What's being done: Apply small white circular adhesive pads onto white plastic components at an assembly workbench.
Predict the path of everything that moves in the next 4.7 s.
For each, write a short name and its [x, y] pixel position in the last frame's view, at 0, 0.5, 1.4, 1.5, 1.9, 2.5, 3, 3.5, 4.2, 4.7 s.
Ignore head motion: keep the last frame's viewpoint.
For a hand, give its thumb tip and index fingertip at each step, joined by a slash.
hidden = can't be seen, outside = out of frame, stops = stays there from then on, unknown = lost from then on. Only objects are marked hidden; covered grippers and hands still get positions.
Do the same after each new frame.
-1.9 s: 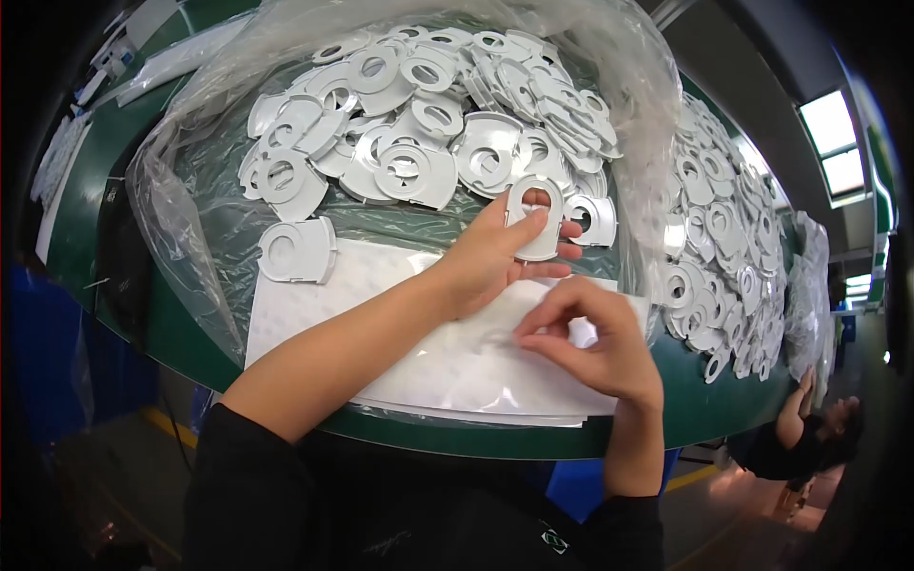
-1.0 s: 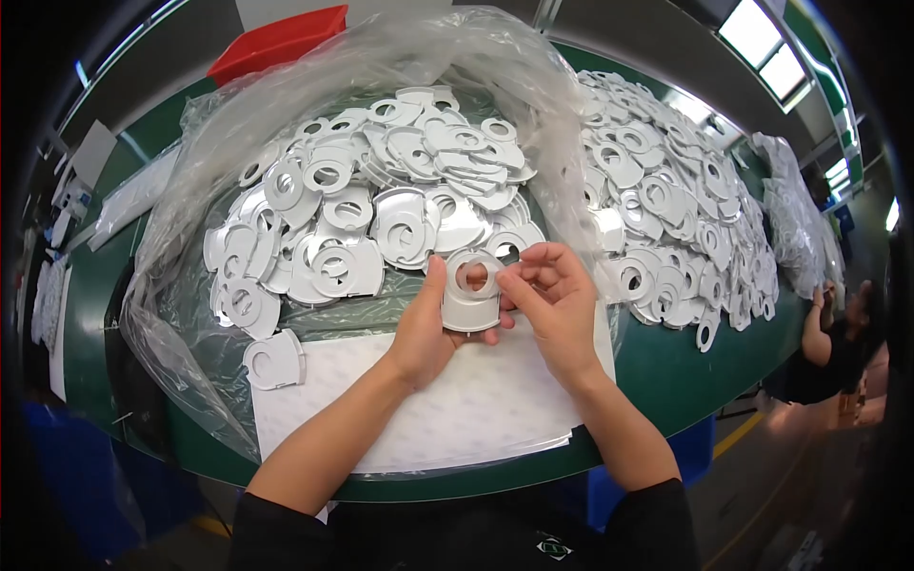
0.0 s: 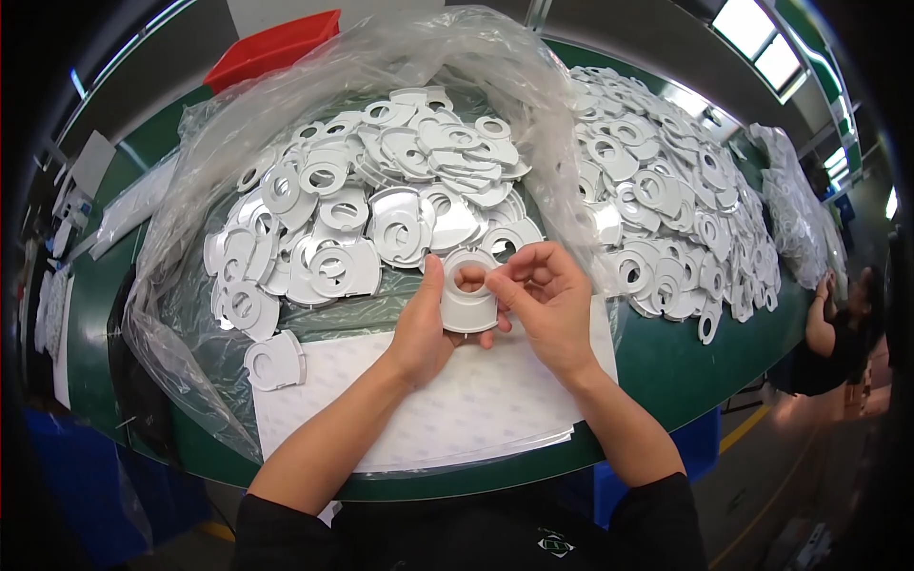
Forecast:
white plastic plate with round hole: [468, 291] [468, 293] [477, 305] [481, 308] [490, 318] [479, 309] hidden hidden hidden hidden
white plastic plate with round hole: [343, 267] [343, 267] [343, 267] [343, 267] [343, 267] [343, 267] [351, 262] [358, 257] [445, 288] [462, 299]
left hand: [425, 250]/[497, 279] [471, 276]/[494, 285] [486, 294]/[497, 267] [492, 300]/[500, 269] [449, 273]/[502, 270] [429, 252]/[492, 261] [400, 271]/[381, 229] [370, 285]/[347, 256] [461, 288]/[444, 300] [424, 263]/[472, 292]
right hand: [495, 279]/[508, 267] [492, 283]/[506, 270] [506, 277]/[502, 276] [509, 278]/[506, 281] [484, 300]/[531, 301] [509, 288]/[520, 287] [682, 219]/[682, 201] [466, 438]/[446, 408] [480, 439]/[451, 405] [482, 440]/[459, 422]

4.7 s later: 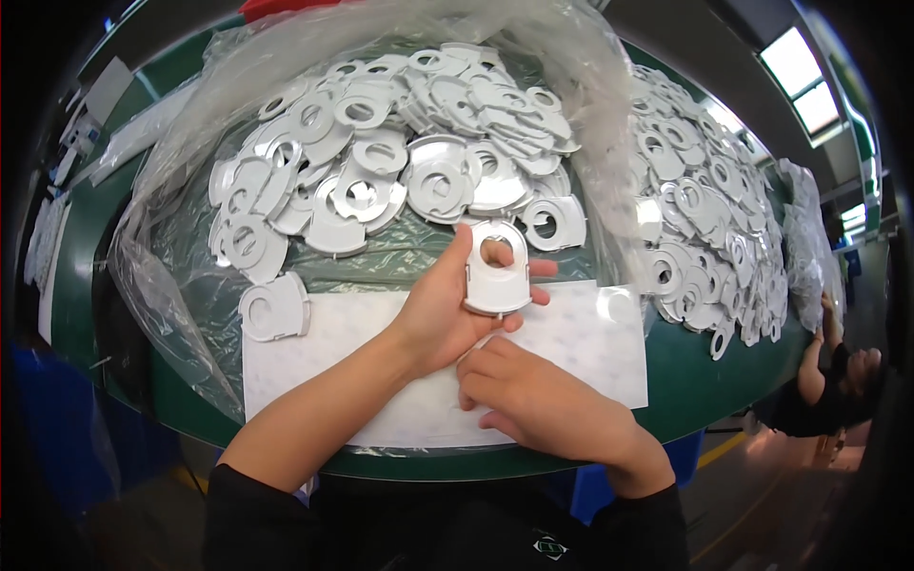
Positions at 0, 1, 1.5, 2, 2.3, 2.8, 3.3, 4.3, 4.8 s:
white plastic plate with round hole: [497, 268] [499, 281] [498, 282] [498, 282] [499, 281] [500, 281] [497, 283] [523, 307] [507, 302]
left hand: [460, 222]/[511, 262] [454, 229]/[529, 266] [455, 232]/[528, 270] [450, 229]/[526, 269] [445, 226]/[523, 270] [503, 263]/[523, 277] [503, 273]/[513, 261] [481, 247]/[533, 256] [465, 227]/[526, 253]
right hand: [492, 424]/[473, 402] [532, 273]/[543, 261] [531, 276]/[545, 265] [531, 277]/[545, 270] [531, 276]/[539, 273] [529, 277]/[538, 274] [535, 285]/[540, 266] [525, 285]/[558, 282] [534, 280]/[544, 278]

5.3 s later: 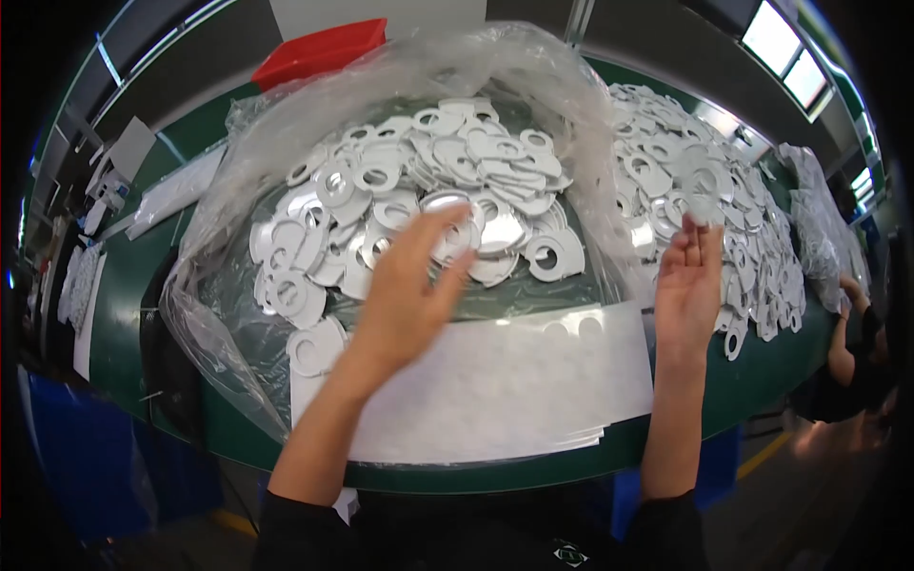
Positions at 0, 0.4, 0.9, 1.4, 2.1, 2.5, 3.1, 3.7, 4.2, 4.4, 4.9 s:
white plastic plate with round hole: [396, 210] [390, 209] [454, 276] [460, 279] [494, 313] [494, 312] [494, 312] [493, 312] [492, 312] [495, 312] [505, 322]
left hand: [467, 260]/[460, 211] [395, 240]/[392, 226] [392, 231]/[460, 252] [416, 251]/[465, 259] [454, 263]/[526, 295] [454, 265]/[525, 295] [451, 264]/[524, 297] [498, 301]/[510, 286] [490, 305]/[498, 274] [494, 306]/[505, 275] [510, 301]/[520, 281]
right hand: [713, 228]/[694, 214] [491, 389]/[490, 360] [498, 366]/[504, 332] [498, 367]/[496, 352] [526, 300]/[534, 290] [522, 300]/[529, 293] [521, 299]/[528, 293] [517, 303]/[527, 294] [543, 295]/[539, 268] [534, 296]/[531, 272] [532, 298]/[534, 303]

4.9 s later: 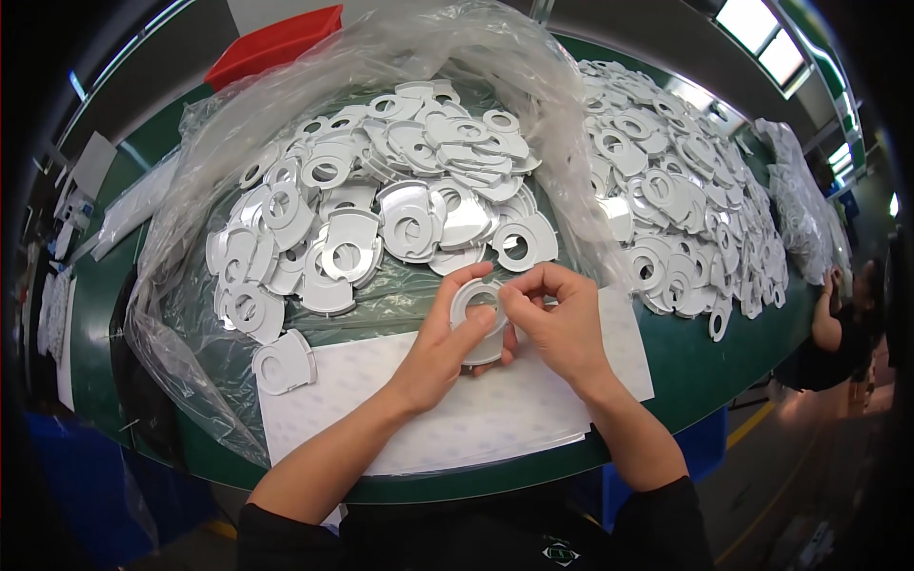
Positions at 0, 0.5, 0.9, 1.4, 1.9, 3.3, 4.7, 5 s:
white plastic plate with round hole: [478, 321] [484, 326] [477, 325] [562, 241] hidden hidden hidden hidden
white plastic plate with round hole: [348, 247] [348, 247] [348, 247] [348, 247] [357, 233] [445, 306] [473, 312] [474, 311]
left hand: [482, 299]/[492, 274] [433, 273]/[483, 265] [419, 258]/[492, 271] [465, 272]/[458, 234] [367, 257]/[344, 234] [384, 254]/[458, 294] [427, 269]/[500, 289] [428, 268]/[498, 289]
right hand: [506, 293]/[508, 298] [481, 322]/[525, 307] [502, 299]/[519, 302] [602, 242]/[590, 240] [443, 406]/[429, 367] [633, 282]/[600, 225] [499, 291]/[511, 256] [501, 291]/[509, 259]

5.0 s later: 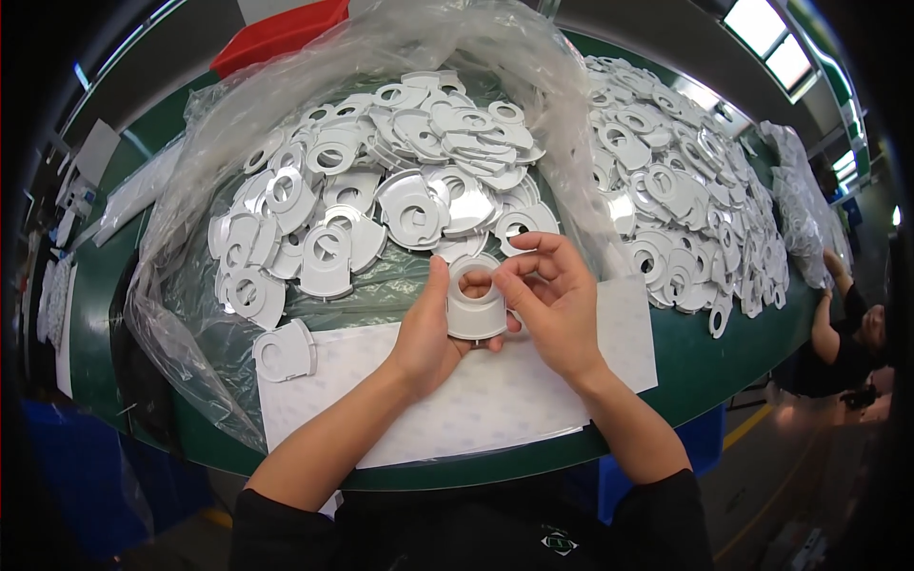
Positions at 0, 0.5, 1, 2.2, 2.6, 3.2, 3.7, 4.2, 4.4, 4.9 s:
white plastic plate with round hole: [476, 298] [474, 299] [474, 299] [490, 317] [493, 325] hidden hidden hidden hidden hidden
white plastic plate with round hole: [326, 263] [326, 263] [326, 263] [326, 263] [326, 263] [387, 269] [450, 277] [475, 288] stops
left hand: [430, 254]/[500, 277] [439, 254]/[502, 277] [478, 284]/[494, 283] [434, 254]/[507, 270] [455, 258]/[512, 277] [347, 265]/[314, 235] [466, 277]/[463, 259] [434, 248]/[496, 263] stops
right hand: [503, 278]/[512, 247] [499, 282]/[510, 252] [508, 290]/[506, 257] [500, 312]/[532, 294] [514, 285]/[535, 299] [549, 250]/[545, 228] [462, 434]/[459, 414] [479, 437]/[482, 424] [477, 427]/[479, 413] [472, 437]/[466, 416]

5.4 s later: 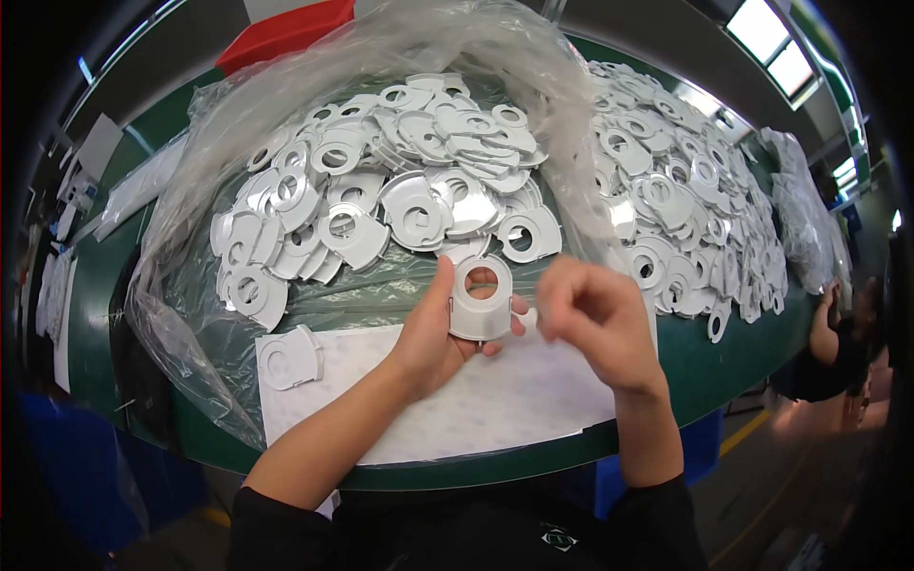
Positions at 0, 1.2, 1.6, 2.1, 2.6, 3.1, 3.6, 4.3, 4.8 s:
white plastic plate with round hole: [480, 298] [483, 300] [482, 300] [480, 302] [485, 306] [500, 326] [494, 325] hidden hidden
white plastic plate with round hole: [354, 236] [354, 236] [354, 236] [354, 236] [354, 236] [354, 236] [354, 236] [357, 230] [421, 234]
white adhesive pad backing sheet: [504, 387] [504, 387] [504, 387] [504, 387] [504, 387] [504, 387] [504, 387] [504, 387] [522, 379]
left hand: [436, 253]/[502, 274] [440, 256]/[511, 283] [453, 258]/[509, 283] [490, 286]/[503, 288] [495, 294]/[509, 291] [466, 272]/[522, 291] [448, 253]/[518, 286] [364, 242]/[331, 216] [427, 245]/[407, 219]
right hand: [543, 317]/[544, 316] [509, 284]/[506, 290] [507, 285]/[504, 290] [504, 288]/[502, 291] [514, 281]/[508, 265] [505, 296]/[530, 304] [518, 307]/[535, 302] [580, 238]/[579, 217] [477, 365]/[483, 326]

